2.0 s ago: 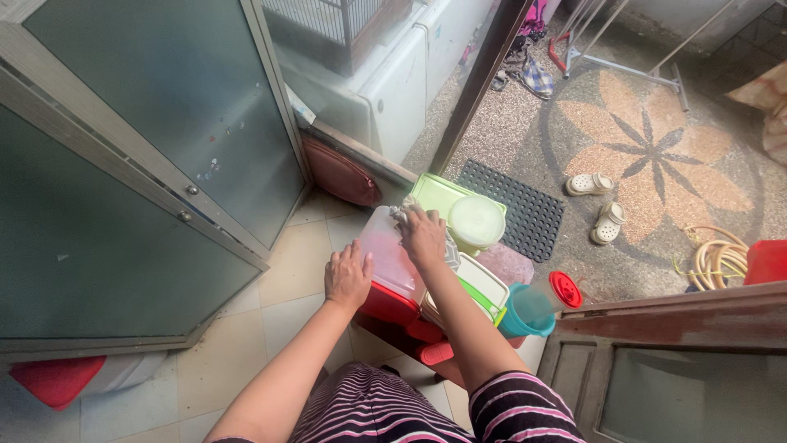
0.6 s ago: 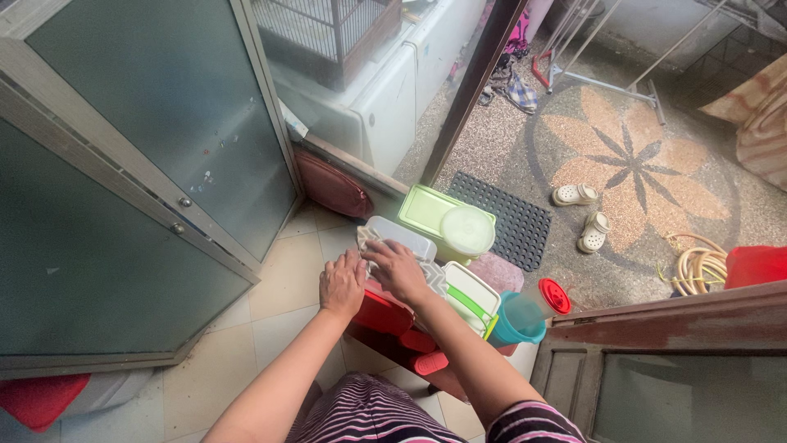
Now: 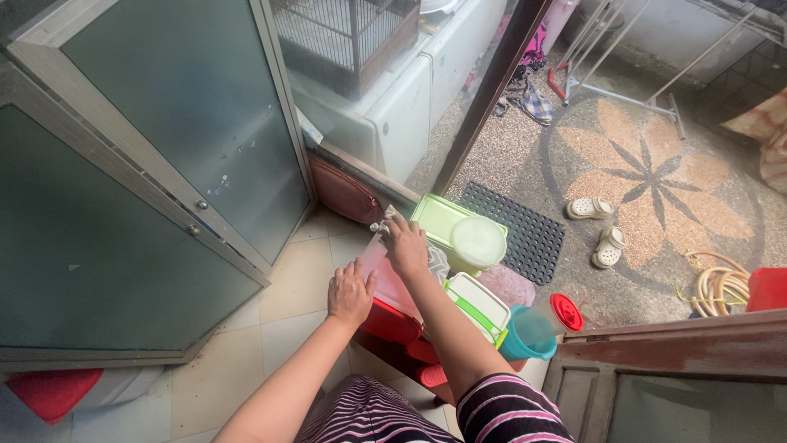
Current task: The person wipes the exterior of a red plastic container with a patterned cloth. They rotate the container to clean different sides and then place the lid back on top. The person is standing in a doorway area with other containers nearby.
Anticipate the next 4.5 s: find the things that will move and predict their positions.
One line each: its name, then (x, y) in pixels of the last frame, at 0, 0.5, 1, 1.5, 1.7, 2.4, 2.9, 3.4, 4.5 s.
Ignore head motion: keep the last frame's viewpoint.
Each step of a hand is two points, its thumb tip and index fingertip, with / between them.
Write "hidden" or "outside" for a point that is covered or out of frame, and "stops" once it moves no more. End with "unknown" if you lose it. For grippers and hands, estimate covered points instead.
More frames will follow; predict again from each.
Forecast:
grey and white patterned cloth: (411, 244) (409, 248) (415, 278) (415, 270) (424, 254) (427, 254) (418, 247) (436, 289) (412, 244)
left hand: (375, 273)/(358, 258) (379, 274)/(358, 260) (380, 274)/(358, 260) (375, 273)/(361, 260) (374, 274)/(360, 260) (362, 267)/(331, 255) (352, 268)/(352, 279) (375, 280)/(344, 258) (373, 260)/(353, 242)
right hand: (381, 239)/(384, 223) (379, 251)/(378, 232) (390, 297)/(382, 276) (392, 280)/(387, 263) (396, 260)/(393, 244) (399, 247)/(402, 232) (410, 241)/(412, 236) (438, 257)/(433, 253) (388, 243)/(396, 222)

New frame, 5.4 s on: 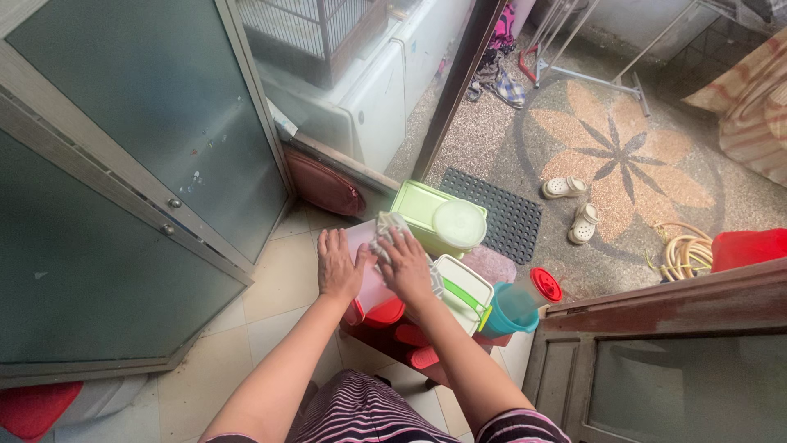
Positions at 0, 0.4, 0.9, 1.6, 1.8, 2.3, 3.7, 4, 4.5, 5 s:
grey and white patterned cloth: (400, 247) (399, 252) (380, 248) (401, 232) (403, 244) (398, 265) (393, 280) (392, 275) (385, 244) (403, 230)
right hand: (380, 261)/(380, 238) (373, 267)/(376, 242) (354, 260)/(350, 238) (374, 231)/(379, 213) (374, 252)/(379, 227) (370, 280)/(377, 250) (371, 304)/(366, 276) (369, 296)/(365, 271) (354, 251)/(350, 230) (375, 223)/(380, 211)

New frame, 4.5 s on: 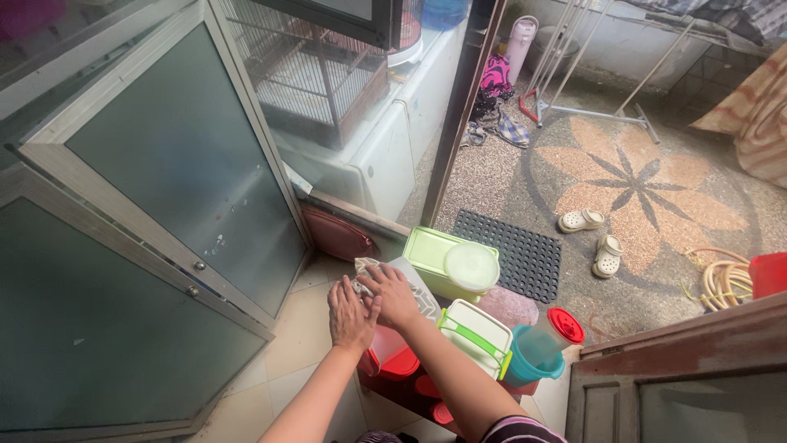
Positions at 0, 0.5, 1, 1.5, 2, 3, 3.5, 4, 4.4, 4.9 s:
grey and white patterned cloth: (395, 289) (412, 273) (412, 273) (409, 297) (404, 324) (415, 277) (416, 280) (425, 306) (430, 321) (427, 274)
left hand: (381, 299)/(345, 278) (375, 295)/(351, 281) (373, 294)/(350, 281) (377, 296)/(344, 276) (378, 299)/(349, 279) (365, 300)/(331, 283) (340, 288)/(333, 288) (370, 315)/(341, 292) (373, 338)/(349, 315) (350, 288)/(332, 274)
right hand: (364, 298)/(359, 277) (383, 269)/(388, 257) (386, 271)/(391, 254) (380, 309)/(381, 282) (382, 347)/(378, 313) (391, 271)/(399, 251) (400, 262)/(409, 252) (431, 273)/(434, 267) (434, 294)/(440, 288) (425, 272)/(430, 251)

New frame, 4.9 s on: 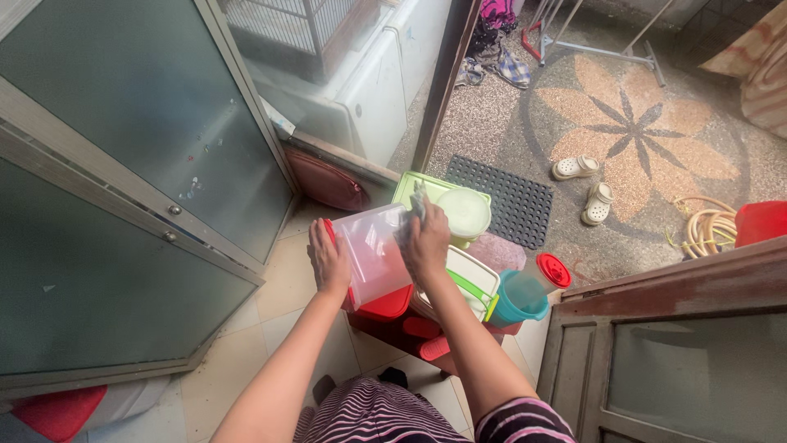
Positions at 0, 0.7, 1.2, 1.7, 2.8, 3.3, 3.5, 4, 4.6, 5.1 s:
grey and white patterned cloth: (417, 219) (390, 227) (382, 260) (414, 261) (377, 227) (378, 248) (382, 260) (407, 256) (395, 221) (375, 229)
right hand: (415, 217)/(421, 196) (362, 233)/(369, 207) (363, 281)/(358, 256) (395, 272)/(397, 249) (352, 240)/(348, 216) (355, 263)/(350, 241) (362, 277)/(356, 252) (387, 274)/(389, 246) (370, 226)/(374, 202) (348, 245)/(346, 220)

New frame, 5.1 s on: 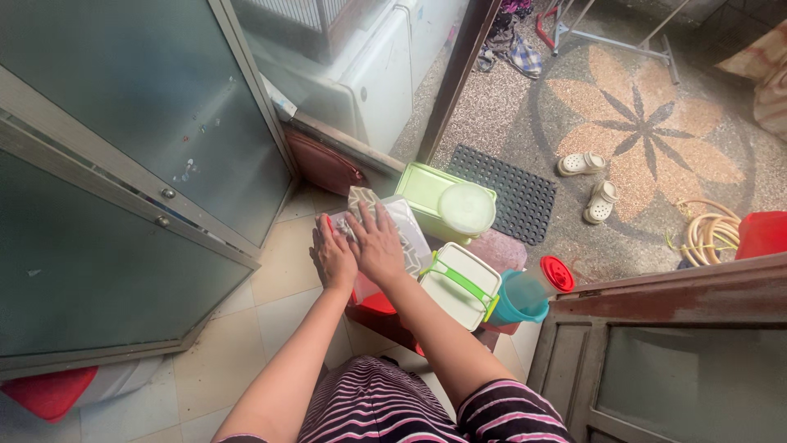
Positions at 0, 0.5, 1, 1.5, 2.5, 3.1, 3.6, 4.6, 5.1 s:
grey and white patterned cloth: (378, 226) (396, 232) (405, 220) (382, 234) (398, 233) (404, 219) (411, 238) (422, 281) (400, 233)
left hand: (337, 234)/(324, 215) (341, 235)/(327, 215) (340, 234)/(326, 215) (342, 233)/(327, 213) (344, 231)/(330, 212) (344, 233)/(328, 213) (355, 239)/(338, 216) (370, 301)/(339, 273) (344, 240)/(328, 216)
right hand: (349, 241)/(348, 215) (364, 243)/(368, 216) (382, 218)/(388, 194) (356, 248)/(356, 221) (368, 245)/(371, 217) (399, 210)/(408, 192) (422, 207)/(431, 199) (435, 256)/(446, 247) (384, 227)/(399, 203)

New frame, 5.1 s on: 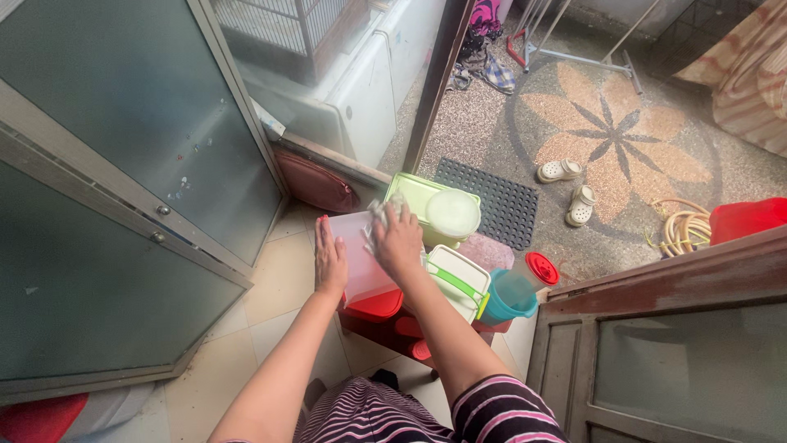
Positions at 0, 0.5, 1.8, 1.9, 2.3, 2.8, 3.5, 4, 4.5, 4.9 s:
grey and white patterned cloth: (392, 226) (366, 237) (377, 224) (368, 228) (380, 249) (401, 237) (381, 222) (369, 239) (384, 249) (396, 237)
left hand: (339, 237)/(323, 215) (347, 235)/(321, 217) (354, 236)/(322, 217) stops
right hand: (377, 221)/(391, 198) (343, 251)/(342, 225) (350, 231)/(354, 206) (344, 236)/(346, 210) (356, 267)/(357, 238) (382, 250)/(387, 224) (354, 230)/(358, 206) (347, 254)/(343, 228) (362, 271)/(362, 241) (376, 252)/(380, 225)

